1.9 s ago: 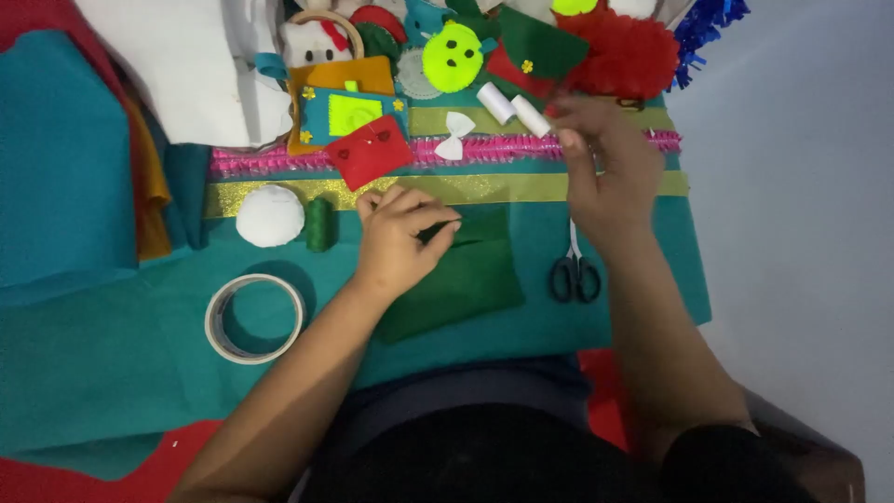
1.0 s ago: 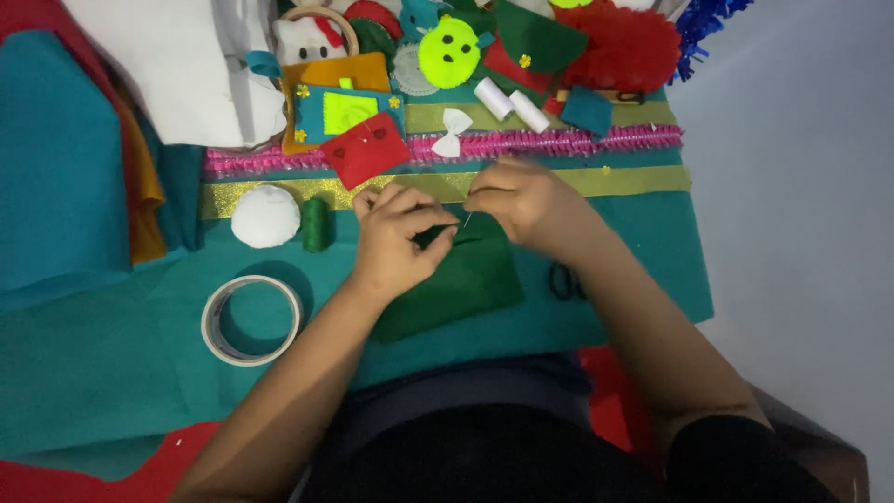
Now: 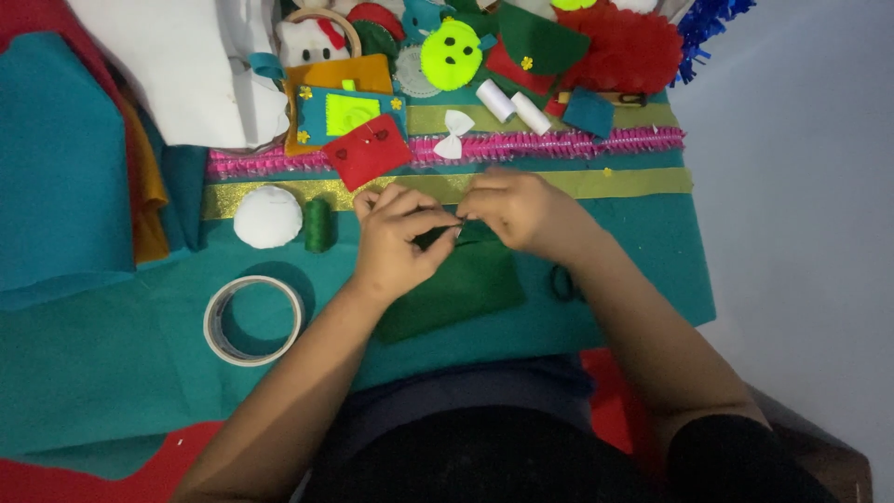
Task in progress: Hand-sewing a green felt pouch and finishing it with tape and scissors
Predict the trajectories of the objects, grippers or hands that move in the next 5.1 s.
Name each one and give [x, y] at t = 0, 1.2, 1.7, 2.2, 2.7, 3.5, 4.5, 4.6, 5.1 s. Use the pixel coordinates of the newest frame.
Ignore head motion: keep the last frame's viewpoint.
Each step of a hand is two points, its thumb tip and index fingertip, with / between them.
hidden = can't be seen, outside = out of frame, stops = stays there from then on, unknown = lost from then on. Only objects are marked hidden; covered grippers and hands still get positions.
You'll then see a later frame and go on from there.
right hand: [465, 208]/[462, 220] [432, 350]/[435, 342] [424, 379]/[416, 381] [427, 402]/[421, 397] [440, 364]/[431, 366] [487, 236]/[488, 236] [485, 232]/[478, 229] [484, 232]/[477, 226] [490, 230]/[483, 223]

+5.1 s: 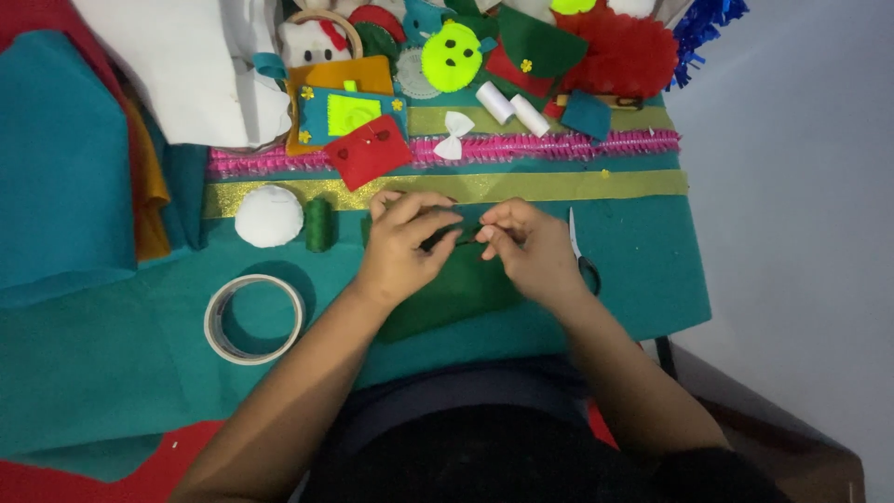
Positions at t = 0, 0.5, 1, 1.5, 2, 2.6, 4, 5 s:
sewing needle with thread: [476, 229] [457, 221] [458, 232] [458, 242] [473, 214] hidden [479, 225] [471, 214]
right hand: [490, 230]/[483, 223] [480, 224]/[472, 216] [484, 225]/[488, 224] [466, 244]/[465, 240] [480, 229]/[479, 221] [508, 265]/[504, 269] [485, 240]/[482, 233] [465, 234]/[480, 209]

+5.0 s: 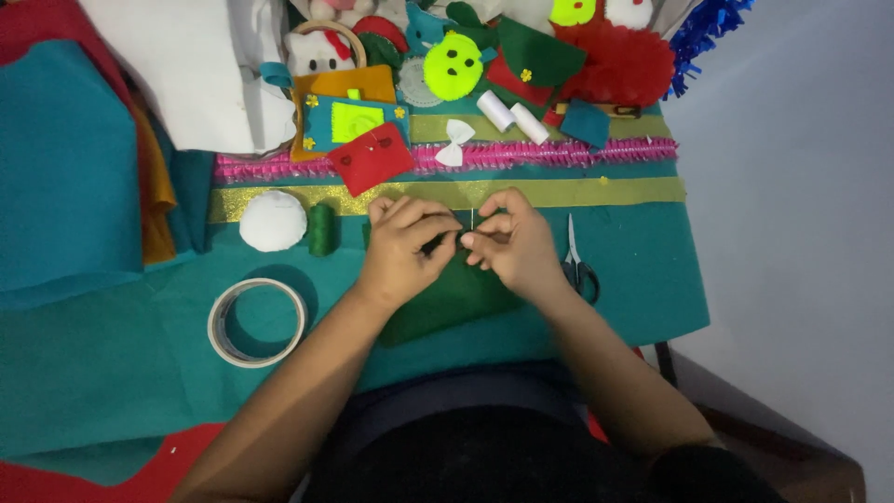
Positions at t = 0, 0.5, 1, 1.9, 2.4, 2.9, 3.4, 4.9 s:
sewing needle with thread: [472, 219] hidden hidden hidden hidden [496, 218] [474, 221] [476, 222]
left hand: [452, 228]/[456, 232] [453, 230]/[457, 227] [453, 226]/[456, 223] [457, 225]/[455, 225] [457, 221]/[465, 217] stops
right hand: [466, 240]/[481, 214] [474, 214]/[468, 215] [591, 166]/[568, 161] [789, 169]/[768, 149] [722, 228]/[738, 201] [500, 228]/[493, 213] [485, 235]/[475, 233] [481, 240]/[483, 226]

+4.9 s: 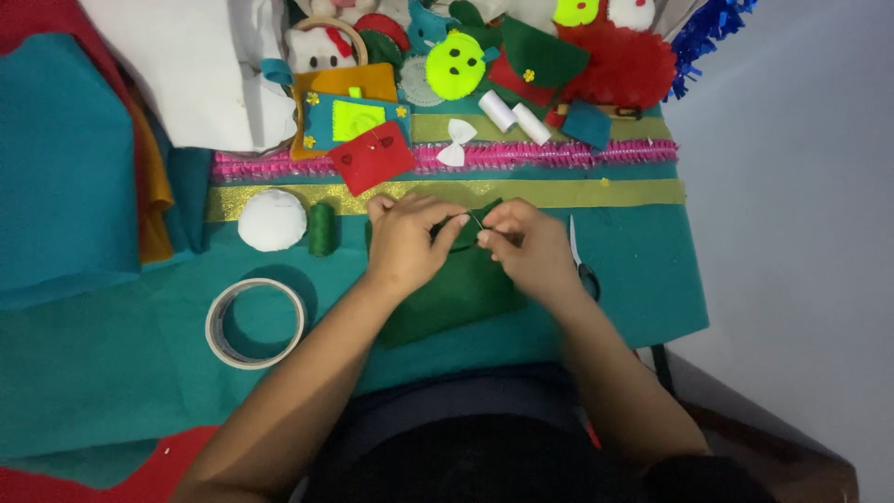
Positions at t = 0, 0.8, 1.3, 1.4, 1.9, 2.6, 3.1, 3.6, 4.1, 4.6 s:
right hand: [483, 239]/[484, 225] [492, 239]/[483, 227] [479, 226]/[482, 212] [471, 234]/[484, 214] [470, 226]/[484, 215] [472, 206]/[480, 203] [470, 213]/[465, 211] [470, 213]/[464, 212] [508, 171]/[501, 170] [569, 161]/[561, 153]

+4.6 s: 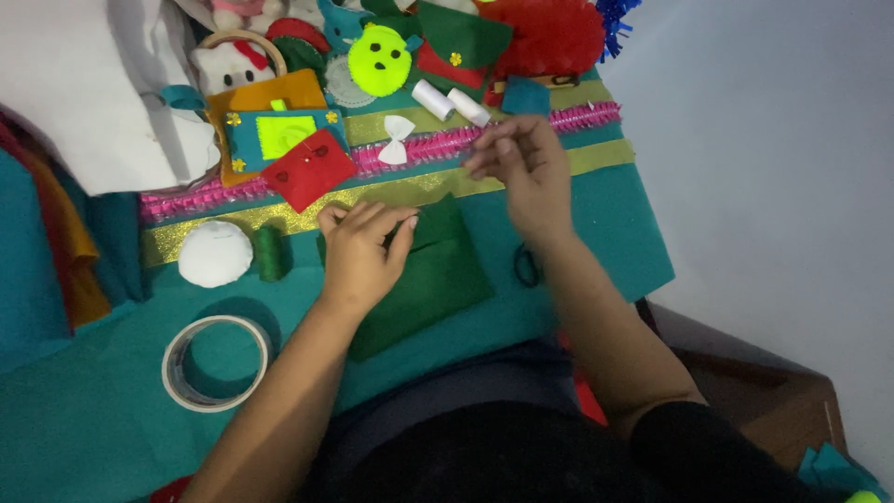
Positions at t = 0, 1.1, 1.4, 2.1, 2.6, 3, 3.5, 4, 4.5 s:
right hand: [504, 140]/[495, 133] [455, 221]/[448, 217] [488, 163]/[483, 156] [498, 104]/[491, 101] [491, 102]/[486, 100] [455, 191]/[453, 196] [448, 195]/[440, 201] [435, 218]/[428, 210] [422, 220]/[412, 212]

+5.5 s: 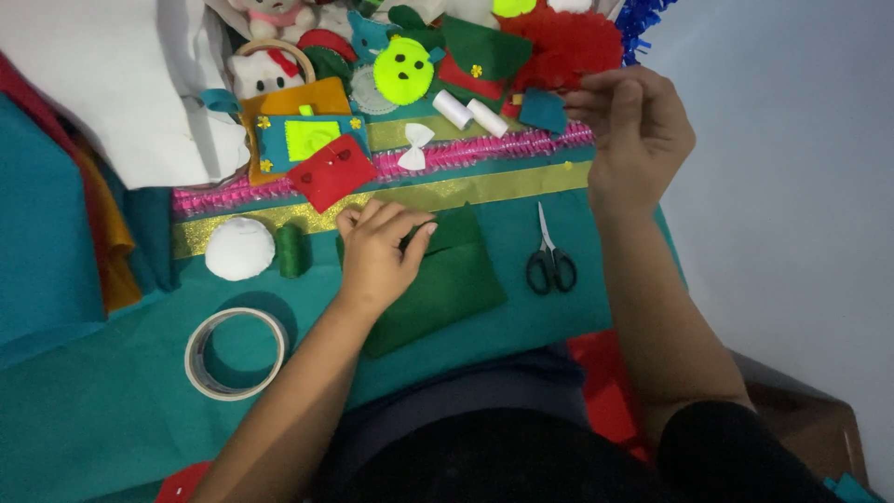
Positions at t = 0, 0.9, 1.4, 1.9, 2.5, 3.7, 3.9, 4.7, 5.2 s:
right hand: [627, 87]/[604, 75] [658, 72]/[635, 60] [487, 229]/[480, 223] [463, 240]/[451, 225] [460, 233]/[450, 224] [440, 190]/[445, 198] [481, 134]/[478, 146] [481, 175]/[471, 172] [471, 178]/[460, 198]

